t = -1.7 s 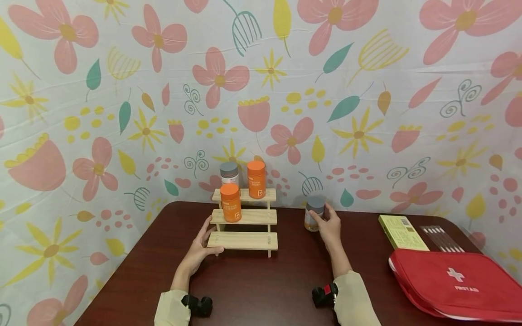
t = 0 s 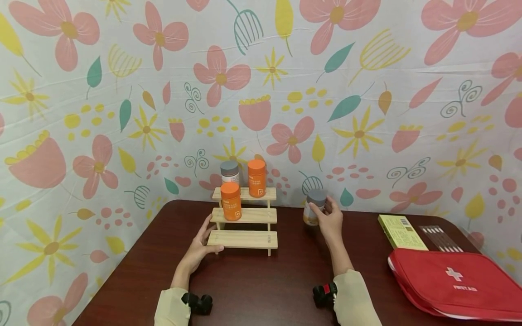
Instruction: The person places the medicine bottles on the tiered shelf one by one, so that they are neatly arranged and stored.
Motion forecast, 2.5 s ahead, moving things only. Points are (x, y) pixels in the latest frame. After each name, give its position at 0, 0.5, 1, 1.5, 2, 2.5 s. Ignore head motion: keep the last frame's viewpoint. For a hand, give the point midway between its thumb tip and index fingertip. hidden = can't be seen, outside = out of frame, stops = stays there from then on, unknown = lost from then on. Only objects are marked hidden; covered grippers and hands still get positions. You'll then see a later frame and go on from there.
clear medicine bottle with gray cap: (313, 207) (308, 201) (295, 202) (277, 201) (262, 202) (256, 202)
right hand: (328, 199) (321, 194) (307, 193) (288, 193) (271, 192) (265, 192)

